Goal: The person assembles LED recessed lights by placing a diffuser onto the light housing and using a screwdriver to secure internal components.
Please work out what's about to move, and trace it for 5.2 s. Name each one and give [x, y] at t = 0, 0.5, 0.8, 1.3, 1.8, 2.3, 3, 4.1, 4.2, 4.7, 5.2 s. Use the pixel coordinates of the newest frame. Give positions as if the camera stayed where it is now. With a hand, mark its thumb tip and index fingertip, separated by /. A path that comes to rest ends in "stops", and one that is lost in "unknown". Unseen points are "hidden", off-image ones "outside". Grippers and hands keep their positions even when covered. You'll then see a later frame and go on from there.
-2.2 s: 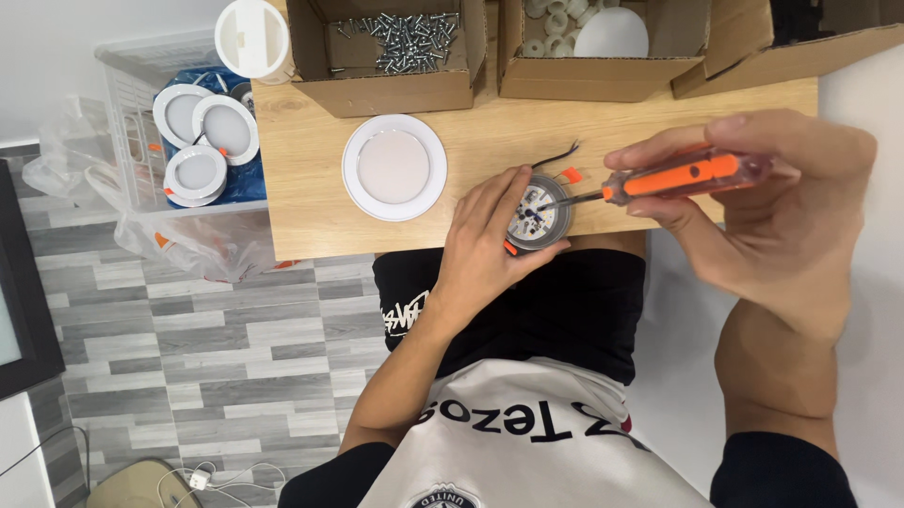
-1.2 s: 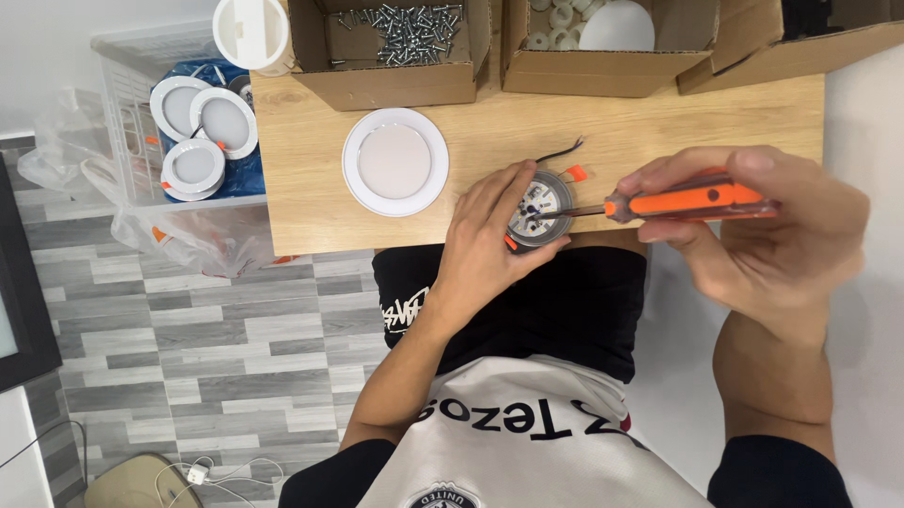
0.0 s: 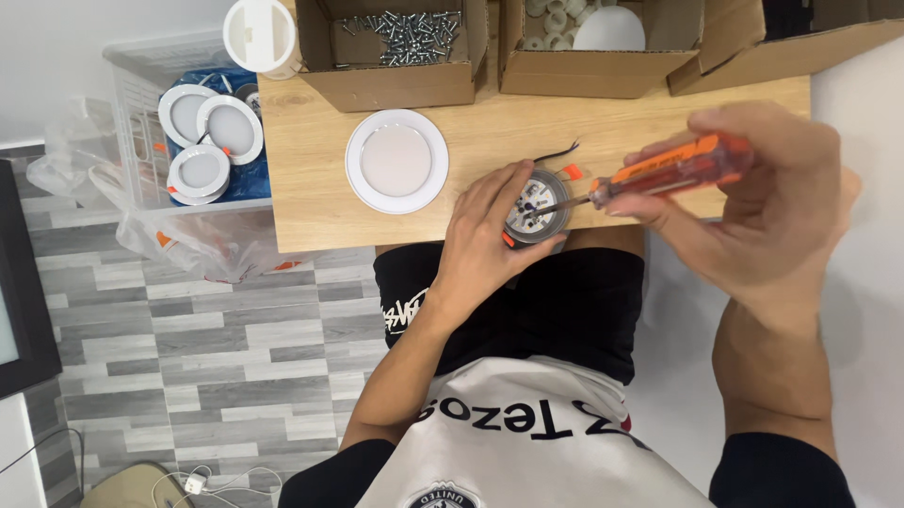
orange-handled screwdriver: [636, 181] [757, 215] [785, 167] [629, 168] [575, 164] [570, 157] stops
grey LED housing with orange clips: [535, 206] [532, 211] [522, 234] [519, 303] [492, 301] [551, 340] [605, 311] outside hidden outside outside
left hand: [563, 244]/[533, 173] [559, 250]/[534, 178] [549, 275]/[529, 201] [530, 351]/[499, 258] [430, 296]/[516, 304] [491, 323]/[560, 327] [553, 341]/[554, 317] [717, 134]/[601, 93] unknown
right hand: [610, 213]/[707, 131] [799, 218]/[840, 190] [855, 181]/outside [666, 196]/[733, 192] [619, 197]/[653, 179] [578, 366]/[607, 290] [644, 346]/[704, 260] unknown

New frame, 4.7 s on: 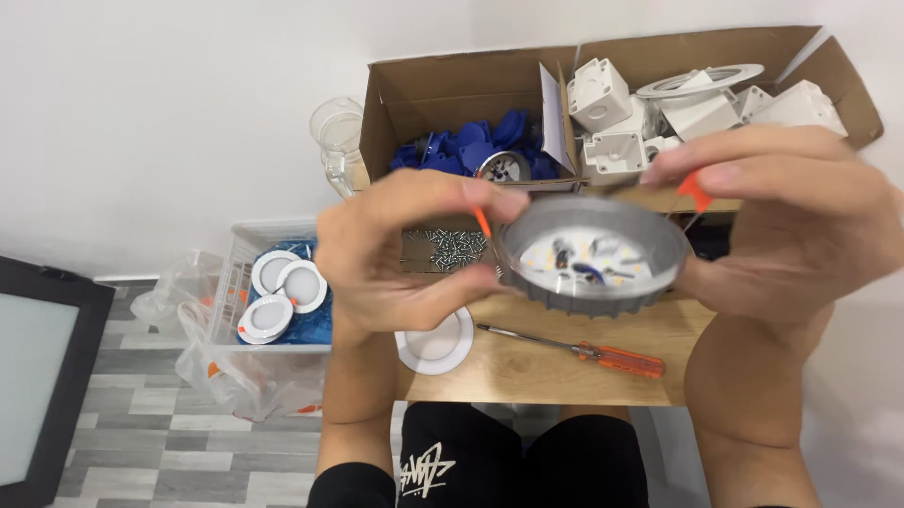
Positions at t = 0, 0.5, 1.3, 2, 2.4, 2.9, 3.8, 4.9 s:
grey LED housing with orange clips: [592, 254] [579, 187] [506, 131] [451, 139] stops
white trim ring: [434, 337] [434, 337] [434, 337] [438, 326] [436, 328] [435, 328] [440, 380] [513, 153]
frosted diffuser disc: [434, 336] [434, 336] [434, 336] [435, 325] [435, 325] [434, 327] [439, 378] [513, 152]
left hand: [508, 273]/[483, 199] [532, 191]/[486, 209] [469, 103]/[442, 114] [416, 94]/[411, 114] [433, 88]/[416, 94] [438, 98]/[418, 104] [399, 108]/[386, 118] [546, 232]/[523, 136]
right hand: [632, 249]/[707, 180] [659, 163]/[660, 238] [559, 183]/[555, 206] [472, 350]/[463, 356] [459, 351]/[455, 359] [440, 374]/[418, 329] [429, 428]/[407, 365] [573, 113]/[504, 119]

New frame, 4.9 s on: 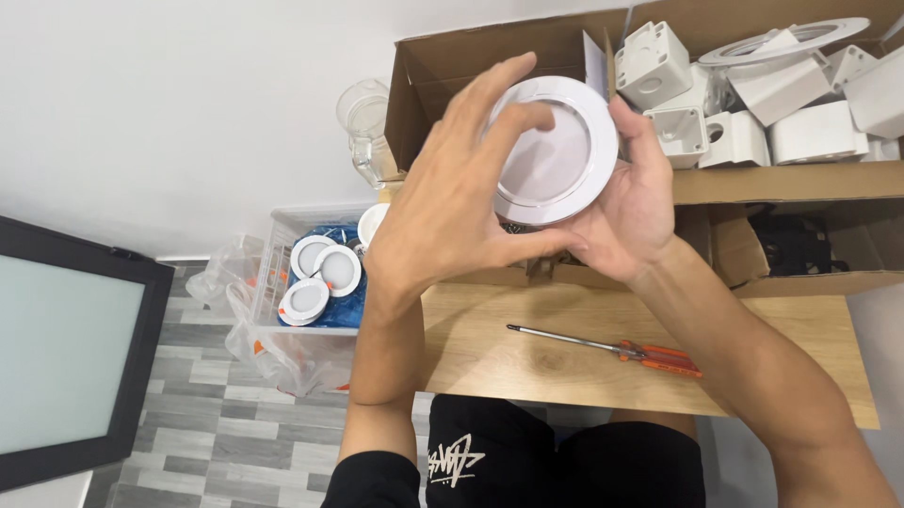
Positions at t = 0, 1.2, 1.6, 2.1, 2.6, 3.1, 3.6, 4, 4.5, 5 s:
white trim ring: [545, 151] [560, 113] [540, 90] [421, 95] [456, 86] [540, 123] [676, 73] [671, 80] [648, 107] [656, 138]
frosted diffuser disc: [544, 152] [554, 117] [565, 120] [604, 182] [600, 219] [597, 245] stops
left hand: [580, 242]/[554, 135] [606, 200]/[535, 151] [578, 207]/[513, 98] [368, 230]/[428, 69] [343, 102]/[467, 17] [462, 139]/[511, 21] [547, 137]/[572, 115] [572, 148]/[594, 101] [525, 165]/[579, 121] [543, 156]/[561, 138]
right hand: [615, 105]/[534, 114] [623, 113]/[563, 97] [591, 150]/[586, 84] [618, 198]/[609, 178] [611, 259]/[608, 221] [583, 255]/[615, 165] [716, 113]/[771, 34] [743, 96]/[752, 50] [753, 150]/[725, 108] [707, 150]/[799, 63]

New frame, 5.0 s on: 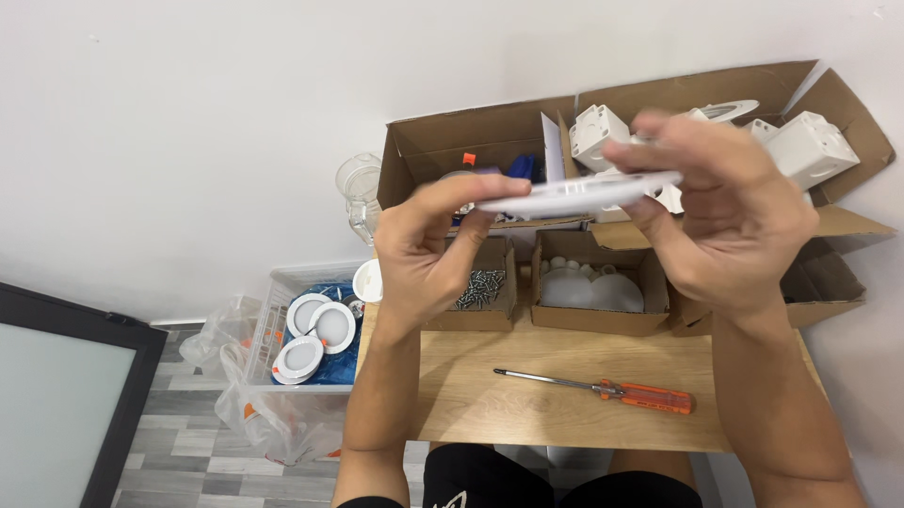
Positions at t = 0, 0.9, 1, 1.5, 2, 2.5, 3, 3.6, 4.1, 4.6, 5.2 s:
white trim ring: [579, 193] [572, 156] [583, 208] [692, 95] [686, 113] stops
left hand: [495, 210]/[504, 195] [503, 216]/[493, 179] [505, 212]/[508, 199] [498, 215]/[495, 215] [495, 221]/[490, 211] outside/[584, 243] [456, 405]/[461, 297] [124, 421]/[106, 307] [70, 301]/[30, 319] [302, 267]/[267, 255] [332, 362]/[294, 331]
right hand: [624, 201]/[668, 139] [648, 207]/[639, 163] [666, 201]/[662, 181] [762, 101]/[738, 91] [732, 117]/[735, 80] [799, 433]/[697, 267] outside/[630, 467] outside/[381, 472] [442, 484]/[403, 422] [437, 473]/[396, 421] [431, 468]/[392, 419]

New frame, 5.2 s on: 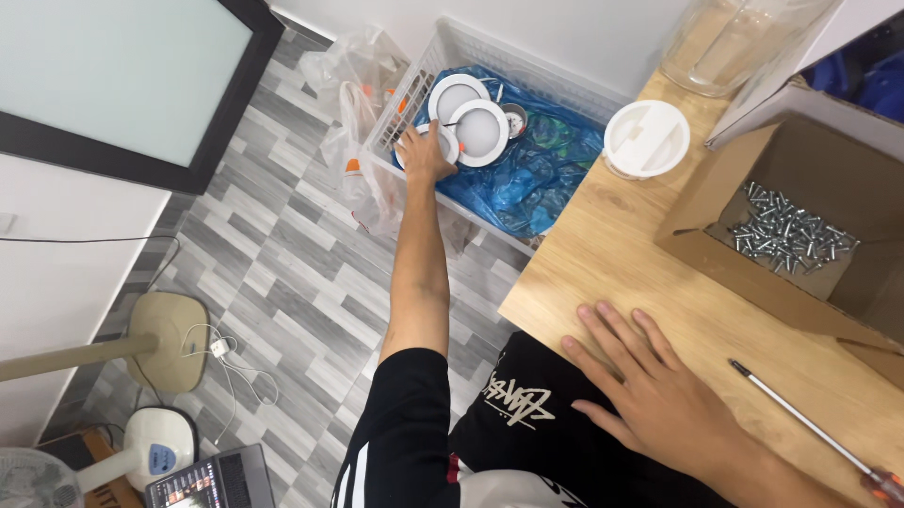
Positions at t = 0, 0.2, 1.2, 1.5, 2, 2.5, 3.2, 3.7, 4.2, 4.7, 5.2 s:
orange-handled screwdriver: [856, 461] [856, 461] [856, 461] [856, 461] [856, 461] [856, 461] [856, 461] [856, 461] [882, 466] outside outside
white light cover with diffuser: [431, 144] [435, 133] outside outside [761, 422] [626, 301] [663, 329] stops
grey LED housing with orange clips: hidden hidden outside outside outside outside outside outside [806, 503] [806, 480] [805, 475]
left hand: [464, 178]/[439, 119] [473, 159]/[436, 93] outside/[857, 474] outside [722, 437]/[826, 368] [590, 311]/[607, 254] [692, 474]/[705, 425] outside outside/[820, 476] outside/[805, 455] outside/[806, 476]
right hand: [575, 410]/[566, 342] [575, 411]/[566, 345] outside outside outside outside outside outside outside outside outside

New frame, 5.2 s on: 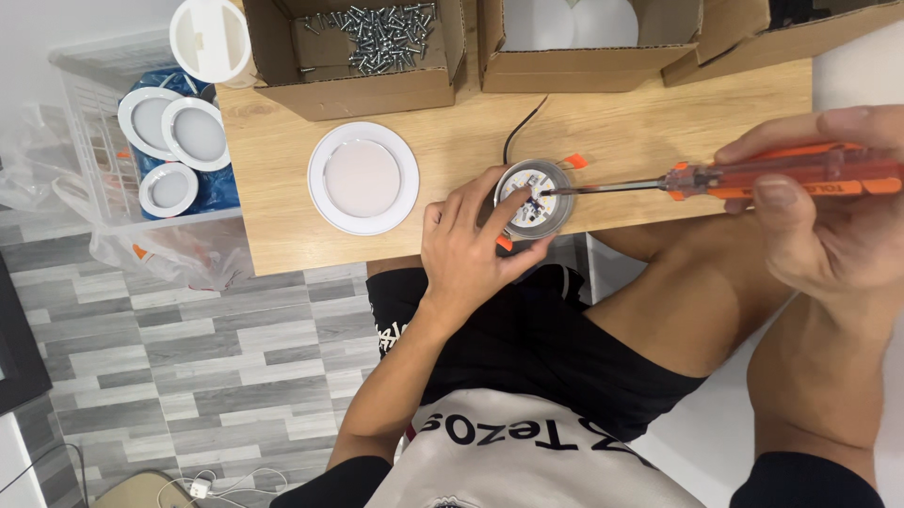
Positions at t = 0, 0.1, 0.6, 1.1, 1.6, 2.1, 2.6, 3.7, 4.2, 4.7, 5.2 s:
orange-handled screwdriver: [713, 181] [713, 180] [683, 200] [696, 214] [668, 225] [670, 219] [665, 219] [599, 258] [864, 356] [709, 393] [719, 384]
grey LED housing with orange clips: [534, 199] [534, 198] [534, 194] [533, 196] [532, 196] [532, 197] [532, 195] [535, 194] [532, 248] [572, 359] [594, 354]
left hand: [551, 231]/[529, 200] [552, 231]/[529, 200] [551, 228]/[530, 198] [550, 229]/[529, 197] [550, 232]/[527, 197] [549, 232]/[528, 197] [549, 232]/[528, 196] [553, 234]/[530, 190] [547, 297]/[511, 234] [593, 406]/[576, 344] [611, 400]/[609, 346]
right hand: [777, 180]/[832, 128] [776, 179]/[828, 126] [725, 216]/[755, 167] [736, 241]/[692, 196] [690, 248]/[738, 193] [697, 241]/[747, 178] [695, 241]/[727, 183] [575, 305]/[617, 248] [848, 303]/outside [607, 346]/[601, 339] [602, 350]/[593, 338]

